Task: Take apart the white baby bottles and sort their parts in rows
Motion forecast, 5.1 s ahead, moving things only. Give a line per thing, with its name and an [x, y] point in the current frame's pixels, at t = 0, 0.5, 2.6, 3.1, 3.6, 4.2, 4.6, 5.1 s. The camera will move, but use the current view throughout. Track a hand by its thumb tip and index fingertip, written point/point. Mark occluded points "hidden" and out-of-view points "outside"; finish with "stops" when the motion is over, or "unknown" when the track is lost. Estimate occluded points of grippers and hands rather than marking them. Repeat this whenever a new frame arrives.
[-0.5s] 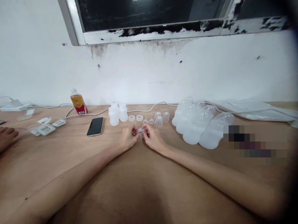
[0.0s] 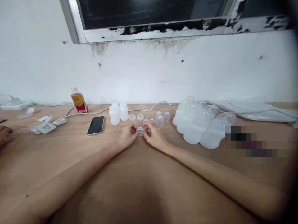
white baby bottle body: [115, 116] [115, 116] [137, 132] [138, 129] [137, 130] [137, 131] [133, 126] [133, 126]
screw ring with clear nipple: [140, 131] [142, 131] [149, 127] [150, 129] [149, 128] [147, 128] [141, 120] [142, 121]
clear dome cap: [159, 121] [159, 121] [159, 121] [159, 121] [159, 121] [159, 118] [146, 135] [155, 122]
left hand: [139, 132]/[137, 131] [140, 134]/[138, 132] [139, 134]/[140, 129] [137, 136]/[140, 123] [138, 137]/[140, 125] [136, 135]/[135, 125] [135, 131]/[132, 123] [135, 132]/[133, 122]
right hand: [144, 132]/[142, 128] [145, 132]/[142, 129] [151, 130]/[145, 121] [149, 121]/[151, 137] [147, 128]/[145, 127] [155, 118]/[155, 116] [145, 137]/[142, 130] [160, 119]/[157, 119]

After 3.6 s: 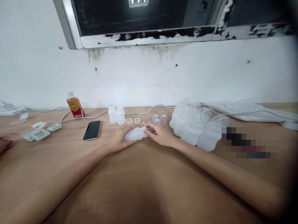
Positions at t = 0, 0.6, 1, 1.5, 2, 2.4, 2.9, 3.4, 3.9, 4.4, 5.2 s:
white baby bottle body: [134, 134] [134, 135] [129, 130] [130, 130] [133, 136] [135, 140] [146, 130] [167, 123] stops
screw ring with clear nipple: [146, 132] [144, 132] [138, 124] [139, 124] [143, 131] [146, 131] [154, 122] [163, 116] [170, 112] stops
clear dome cap: [156, 122] [155, 122] [143, 139] [152, 125] [149, 128] [151, 128] [157, 119] [164, 113] [171, 108] stops
left hand: [135, 141]/[137, 129] [133, 139]/[132, 129] [132, 135]/[129, 127] [132, 136]/[129, 126] [136, 141]/[135, 129] [138, 138]/[140, 141] [136, 132]/[135, 129] [136, 134]/[135, 131] [137, 151]/[139, 135] unknown
right hand: [144, 132]/[142, 131] [152, 121]/[152, 119] [142, 141]/[139, 134] [157, 122]/[154, 122] [148, 129]/[146, 124] [151, 128]/[149, 125] [154, 119]/[152, 116] [166, 110]/[166, 108] [147, 142]/[141, 130] [145, 152]/[139, 140] [149, 120]/[148, 122]

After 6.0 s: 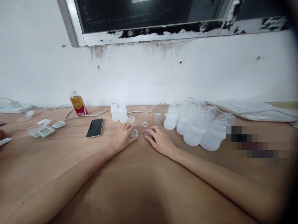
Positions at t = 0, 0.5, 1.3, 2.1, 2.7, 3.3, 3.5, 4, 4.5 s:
white screw ring: [134, 133] [138, 131] [140, 133] [142, 136] stops
clear silicone nipple: [148, 134] [151, 129] [145, 132] [142, 134] [142, 136] stops
left hand: [137, 137]/[138, 128] [139, 132]/[137, 126] [142, 139]/[139, 131] [140, 135]/[140, 134] [142, 134]/[141, 136] [142, 140]/[140, 137] stops
right hand: [148, 136]/[145, 132] [151, 131]/[148, 126] [144, 135]/[142, 128] [145, 135]/[140, 133] [145, 134]/[141, 135] [145, 140]/[140, 136] stops

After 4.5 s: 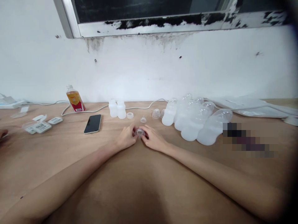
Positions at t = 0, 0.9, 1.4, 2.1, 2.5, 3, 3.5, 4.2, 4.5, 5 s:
white baby bottle body: [121, 110] [121, 110] [121, 110] [128, 124] [133, 126] [133, 129] [136, 132] stops
white screw ring: [140, 133] [140, 132] [139, 132] [147, 122] [146, 121] [144, 126] [146, 131] [145, 131] [144, 129] [145, 128]
clear silicone nipple: [140, 132] [140, 132] [139, 132] [147, 122] [148, 121] [147, 124] [148, 127] [150, 130] [149, 129] hidden
left hand: [136, 135]/[137, 133] [137, 133]/[138, 132] [138, 133]/[137, 130] [133, 126]/[128, 114] [136, 132]/[134, 120] [136, 136]/[137, 123] [136, 138]/[138, 125] [136, 137]/[138, 124] [137, 137]/[138, 124] [139, 136]/[139, 123]
right hand: [143, 136]/[137, 131] [143, 134]/[137, 129] [140, 131]/[137, 131] [150, 120]/[146, 117] [149, 121]/[149, 114] [145, 131]/[141, 120] [145, 126]/[145, 133] [145, 135]/[146, 137] [146, 135]/[143, 127] [143, 126]/[144, 129]

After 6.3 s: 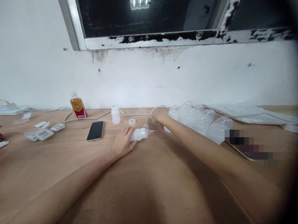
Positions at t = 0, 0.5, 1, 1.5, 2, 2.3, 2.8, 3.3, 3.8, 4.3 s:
white baby bottle body: [137, 135] [136, 133] [130, 128] [134, 133] [135, 139] [133, 143] [174, 133] [175, 129] stops
white screw ring: [145, 133] [144, 130] [135, 121] [143, 129] [146, 135] [146, 134] [174, 119] [176, 119] stops
clear silicone nipple: [150, 131] [148, 127] [138, 117] [147, 127] [150, 133] [151, 131] hidden hidden hidden hidden
clear dome cap: hidden hidden [147, 138] [153, 126] [152, 132] [152, 131] [174, 114] [176, 112] [179, 114] [179, 114]
left hand: [136, 140]/[138, 129] [137, 139]/[134, 128] [134, 132]/[129, 126] [138, 139]/[134, 129] [141, 143]/[140, 135] [138, 137]/[143, 142] [141, 140]/[140, 136] [142, 145]/[143, 137] unknown

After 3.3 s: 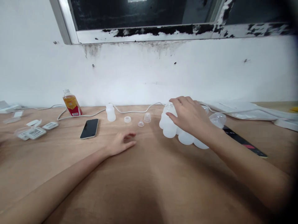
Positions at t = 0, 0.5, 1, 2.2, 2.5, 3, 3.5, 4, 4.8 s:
white screw ring: [128, 119] [128, 119] [128, 119] [128, 120] [132, 128] [131, 132] [132, 132] [135, 134] [139, 133]
clear silicone nipple: [141, 124] [141, 124] [141, 124] [141, 124] [140, 127] [142, 133] [146, 127] [136, 131] [139, 132]
right hand: [165, 113]/[167, 105] [139, 149]/[136, 137] [139, 148]/[135, 137] [139, 124]/[142, 117] [140, 128]/[140, 123] [144, 136]/[142, 130] [147, 130]/[146, 122] [143, 135]/[134, 129] [142, 131]/[139, 130]

